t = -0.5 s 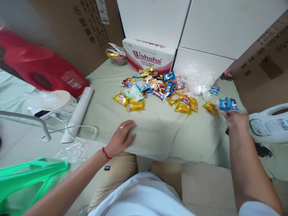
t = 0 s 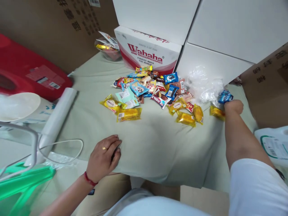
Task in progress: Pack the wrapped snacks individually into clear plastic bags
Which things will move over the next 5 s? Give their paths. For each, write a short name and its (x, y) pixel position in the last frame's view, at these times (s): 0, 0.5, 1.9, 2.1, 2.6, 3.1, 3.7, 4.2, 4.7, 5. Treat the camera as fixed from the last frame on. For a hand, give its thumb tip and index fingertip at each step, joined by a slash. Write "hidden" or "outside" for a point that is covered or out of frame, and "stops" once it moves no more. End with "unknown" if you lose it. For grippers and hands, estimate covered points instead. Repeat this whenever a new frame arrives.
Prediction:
blue snack bundle in clear plastic: (225, 97) (226, 96) (227, 104) stops
clear plastic sheet: hidden hidden (148, 160) (149, 163) (158, 163) (151, 167) (146, 160) (154, 150) (140, 149) (141, 151)
left hand: (118, 150)/(123, 143) (118, 150)/(122, 145) (137, 164)/(138, 153) (146, 170)/(142, 165) (133, 168)/(135, 165) (113, 166)/(117, 161) (115, 155)/(117, 154) (128, 163)/(142, 154) (111, 155)/(107, 136) (137, 134)/(135, 116)
right hand: (234, 101)/(234, 100) (217, 102)/(218, 101) (156, 163)/(154, 163) (153, 166)/(156, 162) (173, 167)/(175, 154) (177, 164)/(179, 160) (176, 154)/(175, 152) (155, 161)/(164, 144) (159, 161)/(163, 156) (162, 161)/(166, 156)

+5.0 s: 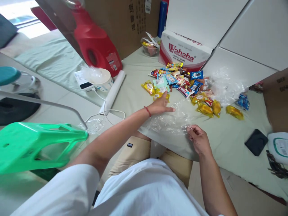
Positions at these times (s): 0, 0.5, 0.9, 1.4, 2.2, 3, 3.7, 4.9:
clear plastic sheet: (171, 120) (177, 124) (175, 123) (171, 127) (169, 129) (179, 128) (177, 124) (179, 129)
blue snack packet: (196, 87) (196, 87) (196, 87) (196, 87) (196, 87) (196, 87) (196, 87) (186, 113)
left hand: (173, 106)/(169, 96) (166, 105)/(161, 110) (162, 107)/(157, 105) (137, 131)/(134, 132) (154, 130)/(154, 120) (168, 117)/(169, 108) (165, 113)/(168, 105) (166, 113)/(168, 105)
right hand: (187, 128)/(188, 129) (201, 140)/(199, 139) (188, 113)/(189, 113) (174, 103)/(172, 104) (185, 121)/(186, 118) (197, 119)/(197, 113) (183, 92)/(178, 90) (188, 105)/(187, 113)

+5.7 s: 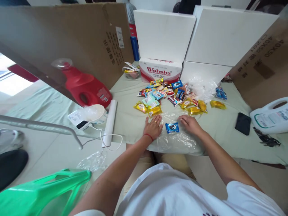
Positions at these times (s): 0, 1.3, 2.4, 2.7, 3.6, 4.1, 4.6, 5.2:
clear plastic sheet: (176, 136) (175, 133) (178, 133) (177, 132) (175, 130) (170, 123) (169, 121) (173, 120)
blue snack packet: (172, 128) (176, 125) (171, 126) (171, 126) (171, 126) (171, 126) (174, 126) (179, 124)
blue snack packet: (180, 95) (180, 95) (183, 96) (171, 124) (172, 126) (170, 125) (171, 126) (176, 123)
left hand: (163, 125)/(163, 117) (162, 139)/(161, 118) (162, 139)/(162, 118) unknown
right hand: (179, 122)/(175, 122) (178, 129)/(174, 123) (183, 101)/(182, 93) (173, 129)/(169, 121) (178, 142)/(178, 136) (175, 130)/(172, 131) (169, 123)/(167, 123) (170, 112)/(168, 108)

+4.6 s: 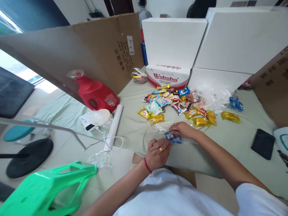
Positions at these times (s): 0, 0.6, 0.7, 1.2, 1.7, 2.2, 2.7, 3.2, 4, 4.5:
clear plastic sheet: (170, 132) (175, 130) (175, 131) (174, 132) (171, 136) (169, 139) (169, 138) (175, 136) (175, 137) (177, 139)
blue snack packet: (174, 139) (180, 137) (179, 137) (178, 137) (170, 138) (171, 139) (169, 139) (175, 137) (173, 136) (172, 135)
blue snack packet: (173, 137) (179, 134) (178, 135) (177, 135) (169, 135) (169, 136) (168, 136) (173, 135) (171, 134) (170, 133)
left hand: (166, 148)/(172, 144) (171, 142)/(179, 135) (173, 141)/(180, 136) (171, 139)/(177, 137) (162, 137)/(163, 130) (147, 137)/(151, 139) (159, 139)/(158, 140) (168, 135)/(172, 131) (174, 140)/(168, 133) (172, 138)/(170, 131)
right hand: (171, 133)/(168, 133) (173, 121)/(172, 116) (172, 124)/(171, 120) (175, 129)/(171, 129) (175, 142)/(166, 137) (173, 145)/(166, 138) (171, 145)/(165, 138) (174, 146)/(170, 133) (182, 139)/(178, 132) (182, 140)/(180, 141)

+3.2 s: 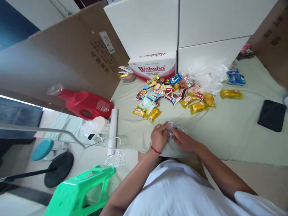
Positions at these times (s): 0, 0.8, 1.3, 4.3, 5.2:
clear plastic sheet: (170, 129) (172, 129) (174, 131) (242, 89) (242, 89)
clear plastic sheet: hidden hidden hidden (203, 99) (170, 134)
left hand: (165, 129)/(169, 124) (173, 132)/(166, 126) (170, 131)/(167, 124) (159, 164)/(169, 167) (169, 137)/(165, 136)
right hand: (173, 138)/(167, 126) (179, 129)/(175, 123) (180, 131)/(178, 132) (204, 104)/(206, 104) (171, 136)/(174, 137)

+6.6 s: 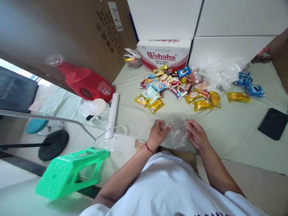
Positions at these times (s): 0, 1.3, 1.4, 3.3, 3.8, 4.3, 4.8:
clear plastic sheet: (176, 132) (174, 126) (168, 127) (172, 130) (175, 129) (179, 128) (181, 123)
left hand: (170, 126)/(164, 126) (152, 132)/(151, 128) (150, 131)/(151, 122) (163, 136)/(168, 134) (157, 121)/(159, 114) (158, 133)/(159, 127) (174, 118)/(175, 110)
right hand: (187, 124)/(187, 126) (186, 123)/(188, 107) (178, 123)/(178, 105) (183, 118)/(183, 122) (192, 119)/(192, 123) (191, 109)/(192, 110) (183, 138)/(183, 125)

